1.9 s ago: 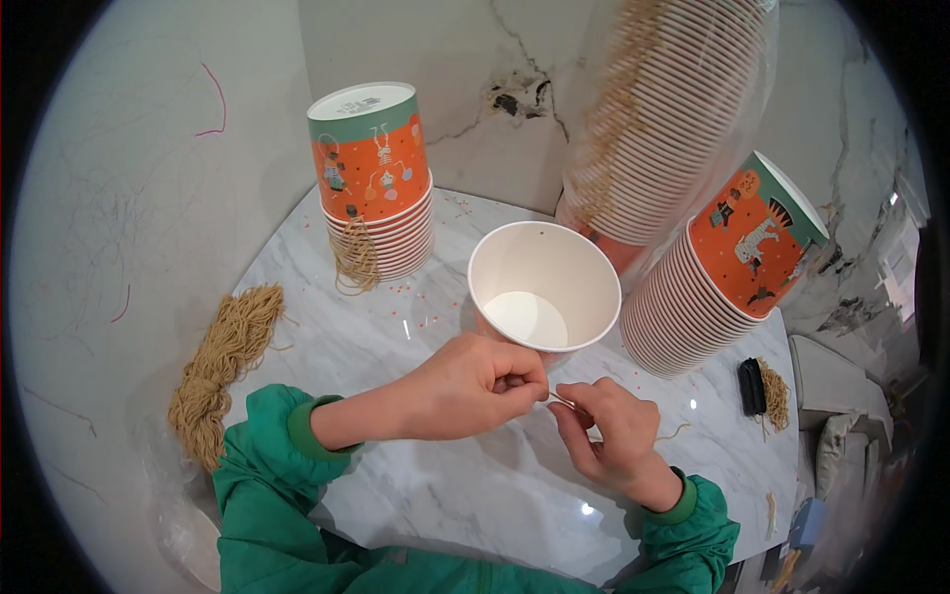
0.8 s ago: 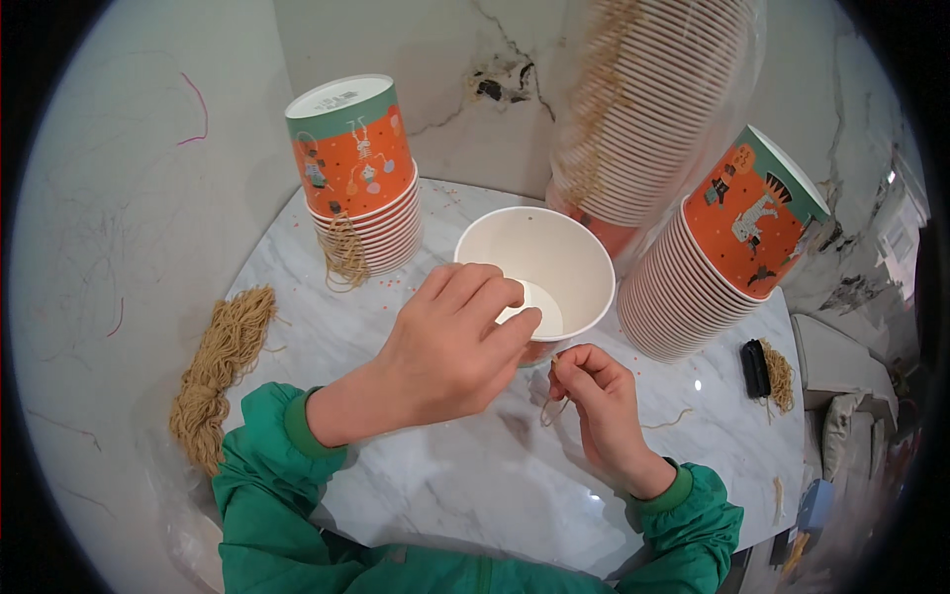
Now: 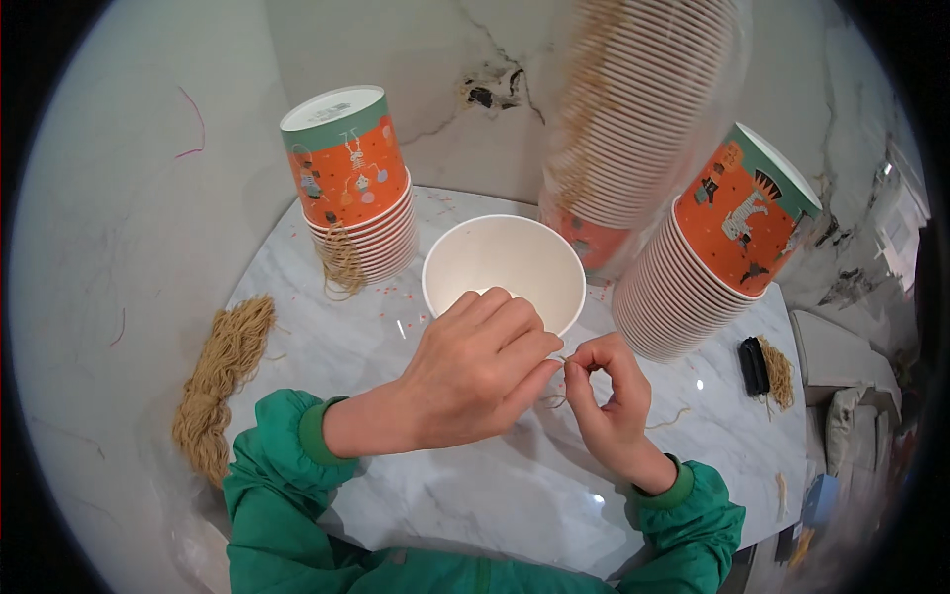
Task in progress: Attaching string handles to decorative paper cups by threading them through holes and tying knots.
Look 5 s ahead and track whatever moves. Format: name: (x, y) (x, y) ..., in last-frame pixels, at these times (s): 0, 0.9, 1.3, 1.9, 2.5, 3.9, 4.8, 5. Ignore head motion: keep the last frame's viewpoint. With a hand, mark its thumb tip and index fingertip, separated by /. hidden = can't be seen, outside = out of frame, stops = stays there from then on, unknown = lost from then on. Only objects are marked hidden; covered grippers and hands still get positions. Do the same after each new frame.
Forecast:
orange paper cup with white interior: (505, 275) (505, 275) (505, 275) (511, 270) (505, 283) (496, 293) stops
piece of tan string: (560, 398) (555, 405) (559, 378) (559, 406) (560, 408) (573, 390) (547, 373) (541, 375)
left hand: (532, 362)/(553, 343) (539, 381)/(547, 375) (535, 385)/(533, 379) (529, 358)/(544, 337) (525, 360)/(538, 342) (527, 329)/(521, 326) (479, 420)/(485, 409) (486, 428)/(496, 418)
right hand: (566, 370)/(576, 365) (560, 383)/(565, 368) (559, 385)/(566, 368) (558, 368)/(566, 365) (554, 349)/(557, 358) (559, 347)/(543, 358) (535, 385)/(511, 378) (528, 395)/(509, 393)

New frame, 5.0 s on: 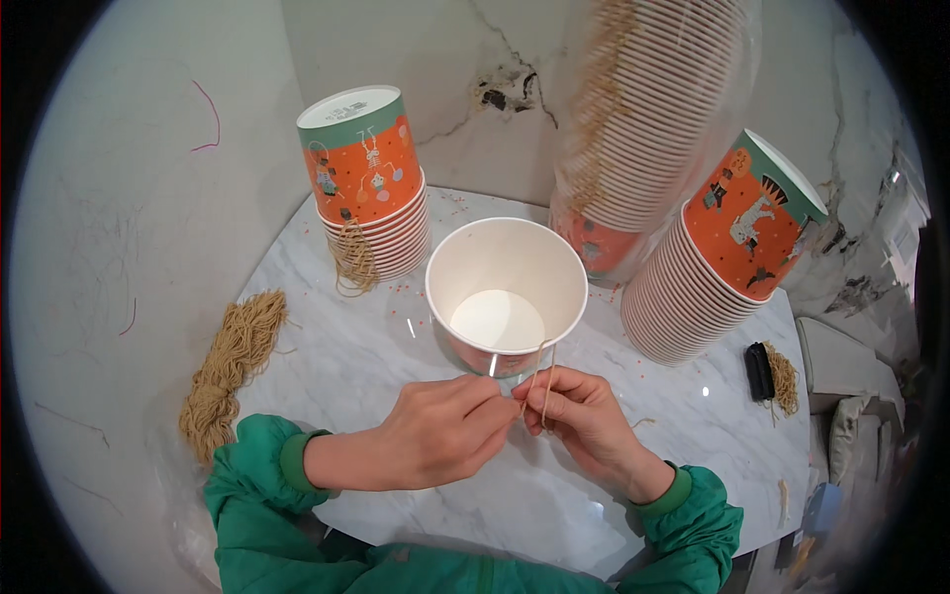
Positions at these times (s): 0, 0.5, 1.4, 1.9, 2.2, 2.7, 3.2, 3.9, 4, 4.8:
orange paper cup with white interior: (506, 296) (506, 291) (545, 277) stops
piece of tan string: (551, 373) (557, 363) (535, 341) (540, 335) (537, 324) (536, 339) (536, 339) (535, 330) stops
left hand: (495, 424)/(505, 414) (471, 349)/(470, 317) (522, 367)/(514, 346) (532, 359)/(523, 357) (521, 340)/(517, 343) (526, 348)/(529, 357) (525, 348)/(531, 357) (520, 342)/(519, 342) (516, 336)/(516, 338) (504, 349)/(510, 339)
right hand: (538, 393)/(519, 390) (544, 378)/(533, 382) (514, 369)/(510, 369) (521, 371)/(519, 368) (535, 370)/(538, 372) (550, 375)/(553, 360) (541, 371)/(540, 355) (537, 355)/(541, 349) (534, 358)/(539, 351) (541, 345)/(543, 336)

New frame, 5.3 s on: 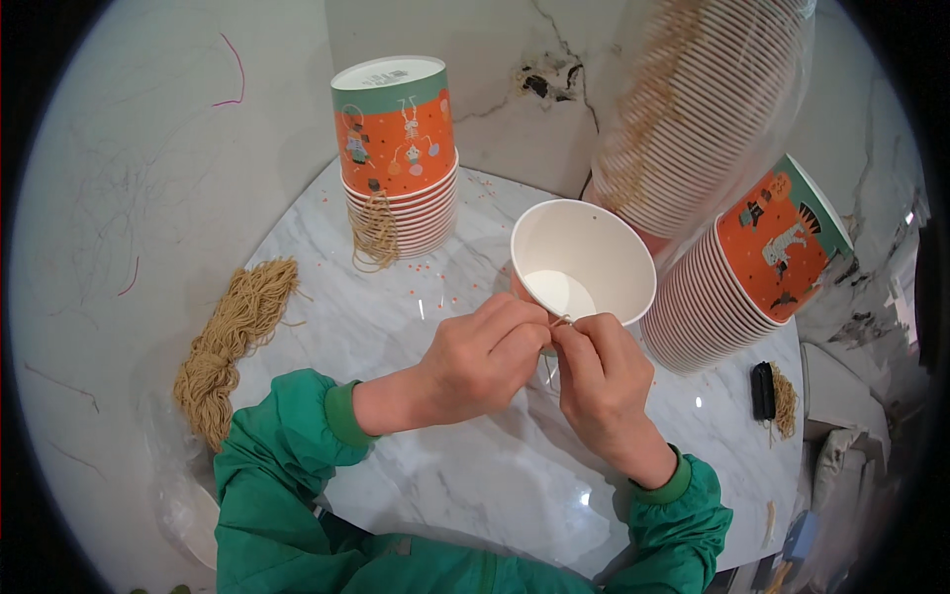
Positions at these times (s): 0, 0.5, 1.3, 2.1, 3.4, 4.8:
piece of tan string: (560, 324) (547, 334) (553, 345) (561, 363) (573, 373) (569, 374)
left hand: (527, 345)/(541, 339) (529, 342)/(536, 328) (541, 351)/(550, 330) (536, 361)/(571, 335) (545, 369)/(561, 354) (555, 383)/(553, 377)
right hand: (564, 348)/(562, 328) (562, 352)/(562, 336) (557, 364)/(560, 344) (573, 368)/(568, 359) (587, 374)/(577, 381) (584, 383)/(573, 376)

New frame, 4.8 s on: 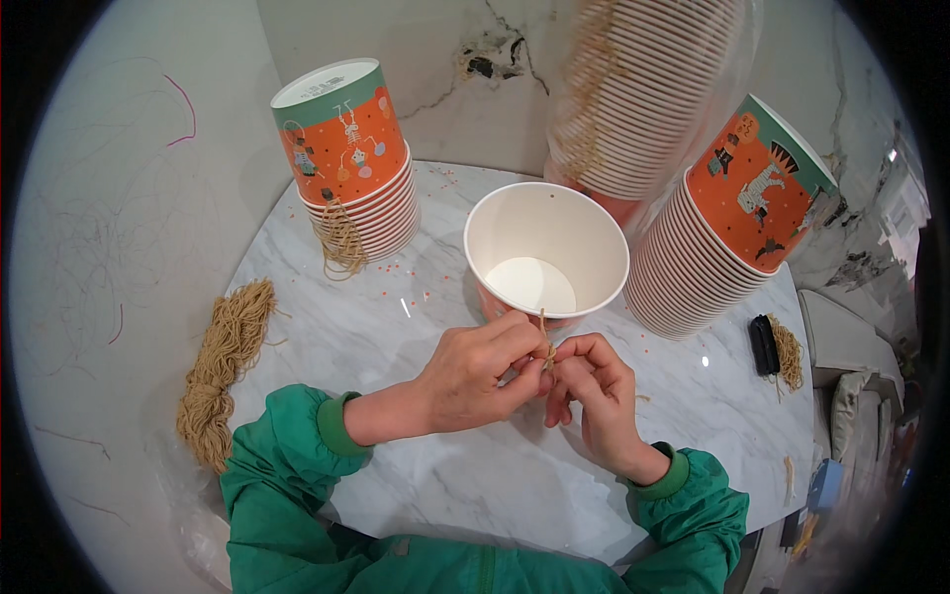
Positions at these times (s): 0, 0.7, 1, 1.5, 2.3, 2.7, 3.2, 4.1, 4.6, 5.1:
piece of tan string: (549, 355) (556, 352) (550, 333) (555, 357) stops
left hand: (536, 367)/(532, 361) (522, 356)/(548, 344) (530, 361)/(562, 341) (520, 346)/(551, 327) (517, 350)/(530, 338) (505, 353)/(527, 347) (516, 348)/(521, 340) (517, 351)/(538, 339) stops

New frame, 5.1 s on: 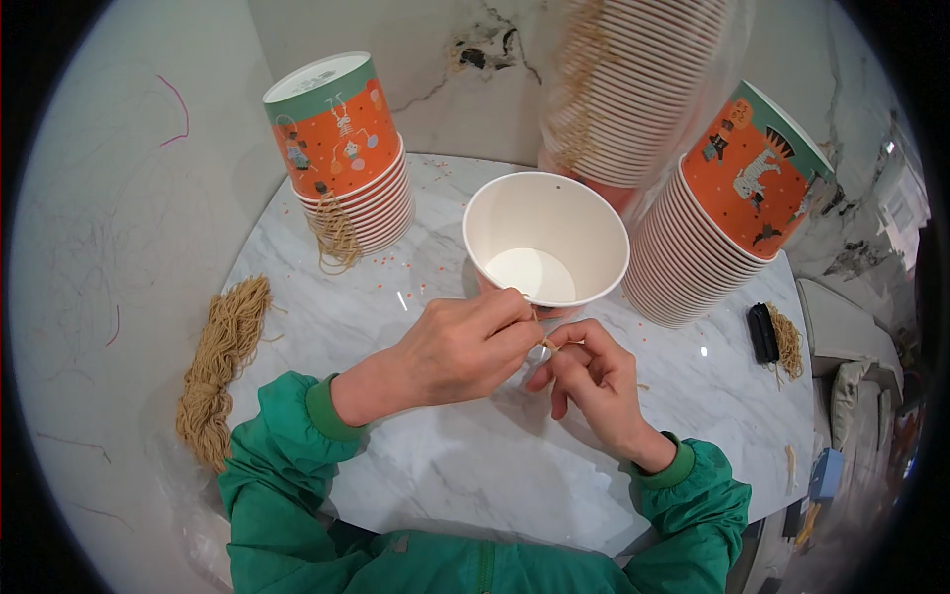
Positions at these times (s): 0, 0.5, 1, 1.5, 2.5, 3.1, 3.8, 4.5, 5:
piece of tan string: (548, 343) (553, 339) (551, 343) (546, 345) (547, 343) (547, 346) (543, 348) (531, 356) (539, 367)
left hand: (515, 345)/(532, 335) (517, 343)/(528, 335) (520, 344)/(530, 337) (519, 346)/(528, 339) (520, 345)/(520, 339) (516, 343)/(529, 333) (514, 339)/(525, 335) (492, 367)/(504, 354) (530, 367)/(532, 374)
right hand: (556, 355)/(543, 345) (569, 334)/(552, 339) (568, 343)/(555, 343) (557, 351)/(551, 348) (565, 331)/(549, 356) (562, 339)/(553, 365) (548, 356)/(547, 373) (527, 383)/(513, 392) (527, 387)/(512, 398)

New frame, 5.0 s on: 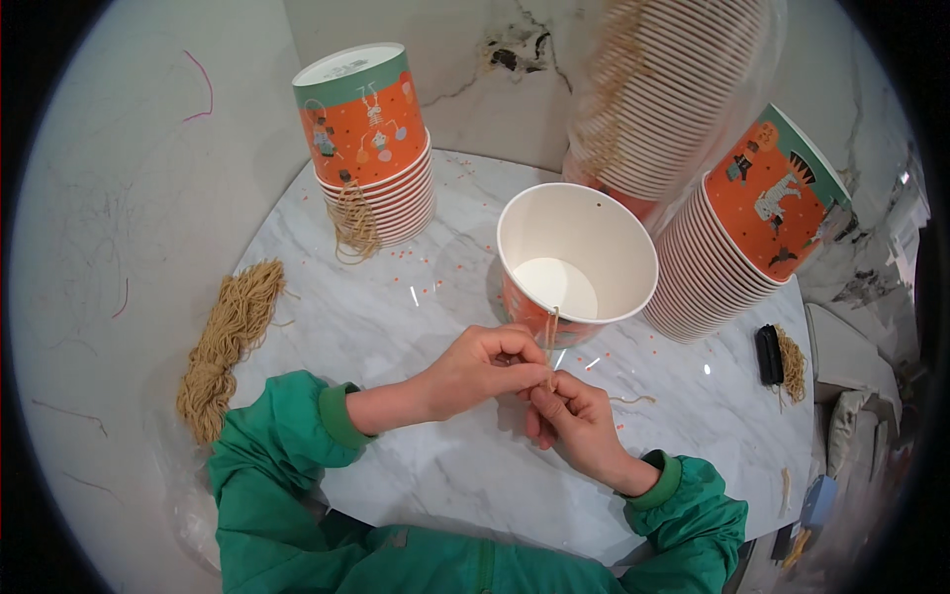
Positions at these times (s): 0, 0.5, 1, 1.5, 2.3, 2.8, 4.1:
orange paper cup with white interior: (573, 266) (573, 266) (578, 262) (582, 259) (575, 291) (558, 291) (566, 256)
piece of tan string: (551, 371) (536, 380) (525, 388) (518, 418) (606, 311) (597, 296) (618, 286)
left hand: (542, 371)/(543, 378) (547, 347)/(551, 353) (544, 313)/(548, 328) (530, 337)/(552, 319) (527, 291)/(511, 293) (501, 257)/(490, 260) (509, 292)/(509, 258)
right hand: (537, 391)/(521, 400) (523, 417)/(515, 416) (519, 434)/(513, 423) (510, 431)/(513, 420) (662, 312)/(659, 296) (642, 313)/(636, 301) (614, 324)/(636, 286)

